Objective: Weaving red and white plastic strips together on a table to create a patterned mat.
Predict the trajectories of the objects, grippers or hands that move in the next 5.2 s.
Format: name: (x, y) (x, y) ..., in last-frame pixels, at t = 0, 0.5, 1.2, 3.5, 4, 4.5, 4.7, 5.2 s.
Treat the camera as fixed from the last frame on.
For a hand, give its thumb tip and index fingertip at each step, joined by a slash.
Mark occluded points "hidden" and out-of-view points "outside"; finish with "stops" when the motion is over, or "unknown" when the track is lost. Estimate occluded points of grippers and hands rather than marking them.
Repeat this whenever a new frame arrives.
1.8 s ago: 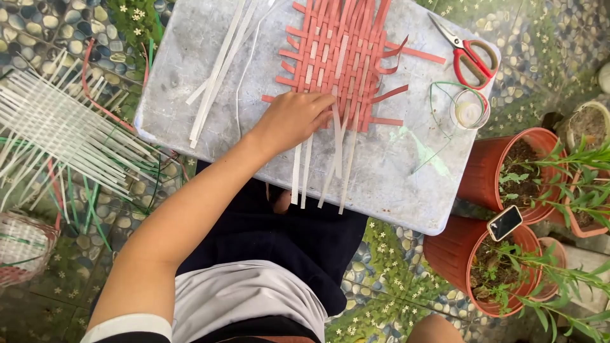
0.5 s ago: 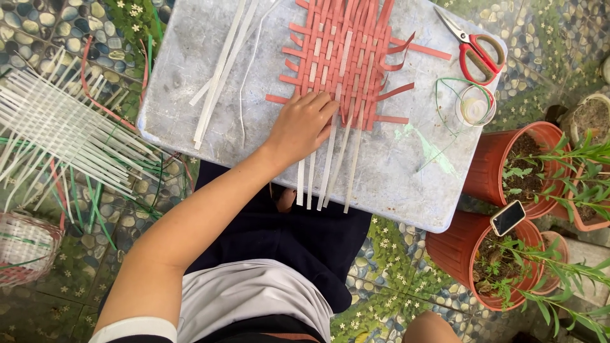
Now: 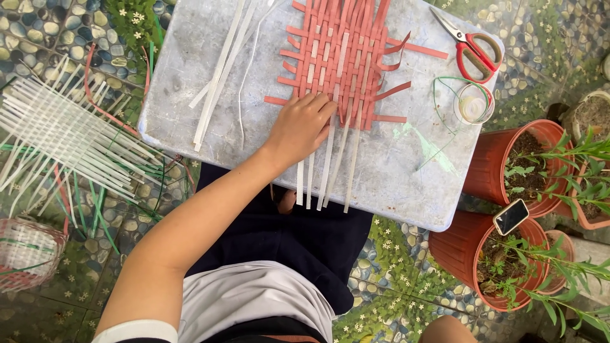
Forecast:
left hand: (327, 126)/(335, 110) (329, 127)/(336, 110) (328, 126)/(338, 107) (331, 123)/(338, 109) (329, 125)/(337, 110) (332, 127)/(336, 107) (330, 130)/(339, 107) (298, 113)/(294, 90)

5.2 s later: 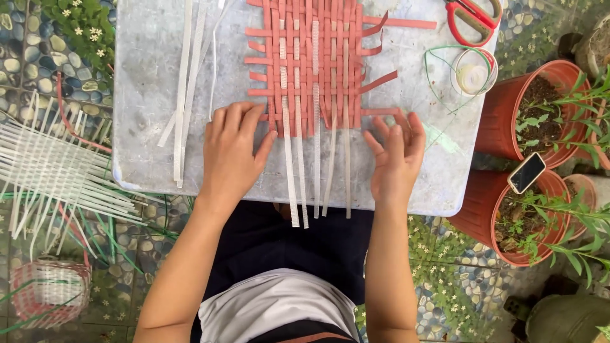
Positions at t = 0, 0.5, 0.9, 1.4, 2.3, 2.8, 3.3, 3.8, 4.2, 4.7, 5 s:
red and white woven mat: (314, 61) (321, 94) (339, 84) (369, 77) (468, 169) (424, 127) (386, 74) (385, 80) (363, 112) (390, 136) (296, 125)
left hand: (273, 133)/(263, 110) (273, 139)/(267, 118) (270, 161)/(249, 124) (286, 200)/(292, 160) (377, 281)/(418, 264) (302, 242)/(270, 199) (144, 217)/(108, 183) (179, 203)/(161, 162) (208, 200)/(192, 165) (316, 289)/(308, 174) (274, 185)/(300, 165)
right hand: (394, 129)/(408, 115) (357, 131)/(359, 121) (376, 144)/(386, 121) (392, 161)/(404, 139) (384, 240)/(408, 178) (357, 189)/(373, 143) (346, 155)/(355, 118) (357, 153)/(363, 114) (361, 187)/(368, 111) (358, 215)/(362, 116) (301, 195)/(307, 145)

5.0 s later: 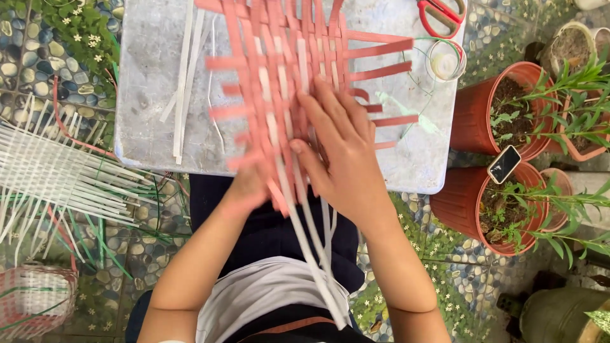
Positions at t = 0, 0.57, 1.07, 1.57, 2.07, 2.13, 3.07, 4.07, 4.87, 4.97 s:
red and white woven mat: (291, 95) (302, 96) (302, 98) (305, 97) (302, 103) stops
left hand: (272, 142)/(294, 133) (240, 111)/(230, 82) (304, 128)/(309, 91) (309, 117)/(313, 85) (309, 116)/(314, 84) (309, 116)/(314, 84) (310, 121)/(314, 89) (343, 154)/(344, 132) (336, 138)/(331, 127) (335, 135)/(331, 126)
right hand: (297, 142)/(302, 97) (293, 150)/(307, 114) (285, 144)/(288, 115) (323, 103)/(338, 71) (321, 102)/(343, 71) (323, 101)/(343, 71) (332, 206)/(319, 194) (341, 130)/(341, 129) (352, 144)/(346, 138) (344, 145)/(341, 137)

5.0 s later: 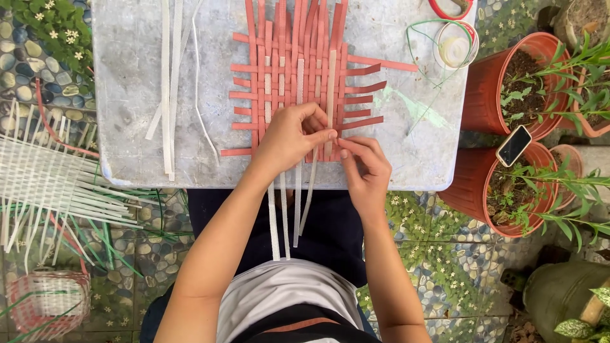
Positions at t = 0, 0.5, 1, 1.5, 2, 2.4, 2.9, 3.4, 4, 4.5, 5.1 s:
left hand: (335, 138)/(330, 128) (339, 135)/(336, 134) (339, 139)/(334, 131) (337, 150)/(335, 137) (327, 158)/(330, 143) (325, 164)/(326, 152) (329, 172)/(329, 158) (324, 153)/(333, 159) (277, 165)/(288, 168) (305, 181)/(326, 175) (284, 192)/(294, 190)
right hand: (346, 148)/(341, 140) (338, 150)/(336, 143) (334, 156)/(335, 142) (332, 155)/(331, 137) (343, 155)/(359, 128) (338, 153)/(339, 137) (339, 155)/(334, 154) (361, 161)/(369, 143) (370, 154)/(365, 146) stops

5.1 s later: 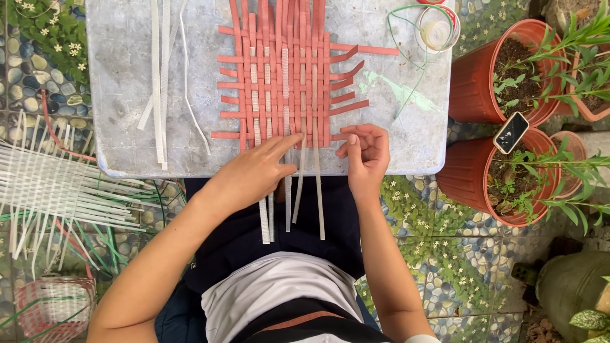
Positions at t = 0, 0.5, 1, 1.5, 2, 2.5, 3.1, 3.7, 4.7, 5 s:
left hand: (275, 177)/(285, 173) (284, 173)/(291, 167) (291, 136)/(285, 145) (294, 146)/(289, 150) (296, 148)/(289, 151) (298, 145)/(295, 146) (289, 144)/(284, 149) (290, 150)/(286, 149) (287, 160)/(286, 154) (287, 159)/(284, 157)
right hand: (354, 134)/(354, 130) (348, 136)/(351, 136) (328, 144)/(334, 141) (320, 147)/(314, 144) (307, 138)/(314, 125) (302, 138)/(303, 135) (337, 127)/(332, 118) (311, 144)/(309, 142) (313, 147)/(325, 163) (326, 140)/(331, 154)

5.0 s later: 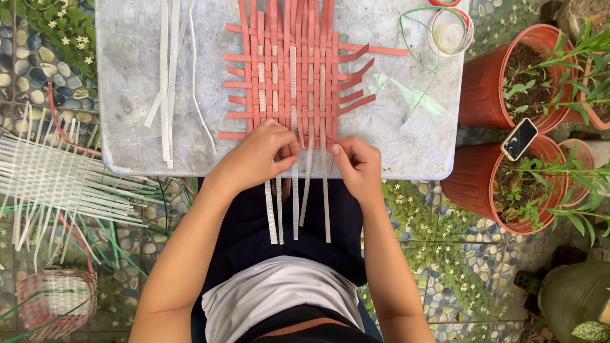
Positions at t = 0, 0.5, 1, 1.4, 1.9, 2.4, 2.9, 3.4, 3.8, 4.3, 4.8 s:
left hand: (293, 163)/(290, 161) (293, 157)/(292, 156) (293, 150)/(293, 150) (290, 141)/(293, 141) (249, 120)/(256, 122) (239, 122)/(254, 125) (278, 124)/(282, 112) (282, 123)/(290, 119) (281, 122)/(289, 120) (283, 128)/(289, 125) (280, 139)/(288, 140)
right hand: (333, 145)/(337, 159) (331, 123)/(341, 112) (333, 122)/(338, 126) (379, 125)/(366, 140) (366, 126)/(381, 106) (336, 145)/(352, 120) (328, 131)/(337, 119) (330, 140)/(343, 123) (335, 146)/(342, 98) (328, 147)/(337, 100) (330, 143)/(344, 103)

